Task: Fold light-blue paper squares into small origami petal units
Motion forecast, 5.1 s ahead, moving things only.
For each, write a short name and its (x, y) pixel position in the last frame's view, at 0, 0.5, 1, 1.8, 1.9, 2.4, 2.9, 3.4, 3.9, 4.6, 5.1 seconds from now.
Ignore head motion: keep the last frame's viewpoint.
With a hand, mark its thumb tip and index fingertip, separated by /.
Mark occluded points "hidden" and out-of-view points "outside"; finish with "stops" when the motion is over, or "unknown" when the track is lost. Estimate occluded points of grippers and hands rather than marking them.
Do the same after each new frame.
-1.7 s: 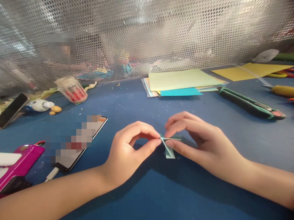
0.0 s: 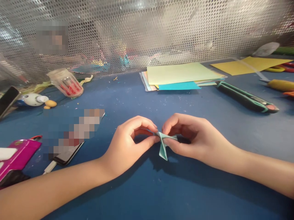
light-blue folded origami paper: (163, 142) (161, 141) (161, 140) (159, 144) (159, 143) (159, 142) (160, 142) (160, 144) (159, 133) (161, 138) (162, 138)
right hand: (162, 144)/(167, 139) (162, 141)/(167, 141) (161, 143)/(167, 141) (160, 144)/(162, 135) (160, 144)/(161, 136) (158, 144)/(159, 134) (159, 148)/(166, 136) (157, 145)/(166, 140) (158, 141)/(163, 136) (158, 144)/(163, 139) (160, 143)/(165, 139)

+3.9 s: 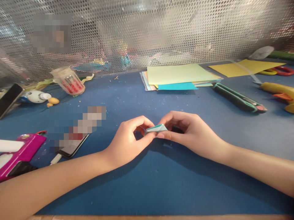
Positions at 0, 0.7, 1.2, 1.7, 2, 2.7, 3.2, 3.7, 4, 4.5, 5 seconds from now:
light-blue folded origami paper: (157, 129) (159, 133) (160, 133) (159, 135) (160, 135) (159, 137) (159, 139) (156, 138) (157, 135) (156, 135) (159, 141)
left hand: (156, 133)/(156, 135) (159, 133)/(156, 134) (159, 133)/(156, 135) (158, 129)/(152, 134) (156, 128)/(153, 134) (157, 134)/(159, 137) (159, 136)/(159, 140) (156, 130)/(155, 136) (159, 133)/(157, 136) (161, 135)/(157, 135) (164, 148)/(158, 136)
right hand: (155, 136)/(160, 132) (156, 137)/(161, 133) (157, 137)/(162, 134) (159, 132)/(157, 132) (162, 130)/(156, 126) (161, 136)/(163, 138) (161, 137)/(164, 139) (158, 138)/(163, 142) (158, 133)/(160, 137) (159, 131)/(161, 139) (161, 133)/(167, 144)

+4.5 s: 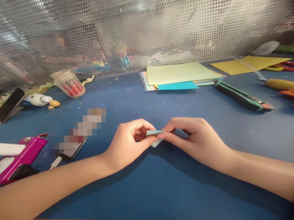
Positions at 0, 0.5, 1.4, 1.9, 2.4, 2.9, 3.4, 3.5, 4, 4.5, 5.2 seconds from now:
light-blue folded origami paper: (156, 136) (159, 142) (159, 141) (161, 126) (158, 134) (155, 132) (159, 130) (160, 132) stops
left hand: (160, 137)/(157, 136) (164, 150)/(158, 138) (164, 150)/(164, 126) (163, 137)/(156, 120) (159, 133)/(153, 134) (159, 131)/(154, 135) (160, 130)/(161, 138) (161, 132)/(163, 140) (161, 133)/(163, 142) (158, 128)/(164, 141) (157, 127)/(163, 143)
right hand: (158, 132)/(161, 140) (161, 134)/(167, 146) (159, 133)/(163, 143) (159, 134)/(154, 120) (160, 140)/(155, 119) (158, 133)/(161, 132) (161, 127)/(159, 121) (162, 128)/(157, 125) (159, 132)/(158, 131) (162, 128)/(162, 134) (163, 129)/(165, 136)

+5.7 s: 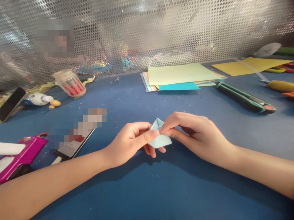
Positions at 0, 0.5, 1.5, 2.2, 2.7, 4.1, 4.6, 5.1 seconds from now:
light-blue folded origami paper: (160, 134) (159, 139) (157, 139) (158, 132) (159, 140) (154, 129) (154, 132) (154, 132)
left hand: (162, 129)/(163, 142) (159, 133)/(161, 150) (166, 143)/(156, 150) (158, 126)/(158, 139) (164, 135)/(149, 148) (156, 126)/(155, 126) (154, 128)/(158, 130) (155, 130)/(159, 130)
right hand: (164, 130)/(163, 136) (160, 134)/(165, 125) (157, 140)/(170, 146) (158, 136)/(159, 134) (160, 132)/(162, 136) (161, 138)/(161, 138) (162, 139)/(158, 141) (162, 138)/(160, 141)

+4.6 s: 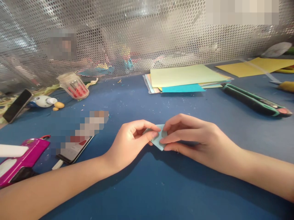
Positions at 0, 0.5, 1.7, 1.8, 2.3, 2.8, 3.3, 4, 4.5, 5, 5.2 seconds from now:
light-blue folded origami paper: (158, 137) (158, 137) (162, 138) (162, 138) (161, 143) (159, 137) (155, 140) (155, 145) (157, 145) (158, 140) (160, 141)
left hand: (158, 133)/(162, 134) (159, 134)/(163, 135) (165, 141)/(160, 142) (165, 141)/(161, 143) (165, 145)/(148, 137) (167, 138)/(150, 136) (165, 138)/(151, 129) (167, 141)/(156, 133) (166, 140)/(157, 124) (163, 138)/(160, 119) (164, 140)/(164, 119)
right hand: (167, 145)/(163, 147) (167, 143)/(164, 146) (164, 139)/(173, 137) (165, 138)/(172, 138) (169, 139)/(176, 143) (167, 141)/(163, 141) (169, 143)/(161, 145) (177, 152)/(162, 156) (169, 141)/(165, 151) (168, 140)/(166, 147) (167, 139)/(169, 148)

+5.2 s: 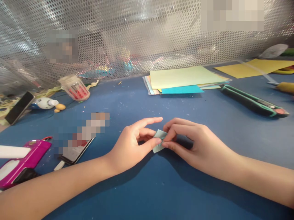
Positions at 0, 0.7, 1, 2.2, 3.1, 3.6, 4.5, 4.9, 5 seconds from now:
light-blue folded origami paper: (159, 141) (161, 137) (160, 137) (164, 132) (163, 138) (162, 143) (163, 152) stops
left hand: (163, 141)/(163, 120) (163, 140)/(167, 127) (159, 141)/(163, 123) (161, 131)/(164, 117) (163, 138)/(160, 145) (160, 134)/(162, 146) (166, 151)/(159, 156) (163, 147)/(159, 157) (163, 147)/(160, 157)
right hand: (166, 140)/(168, 148) (161, 138)/(170, 135) (161, 140)/(167, 135) (168, 136)/(158, 136) (166, 133)/(164, 132) (172, 136)/(164, 145) (168, 146)/(167, 144) (166, 143)/(166, 131) (166, 143)/(171, 134)

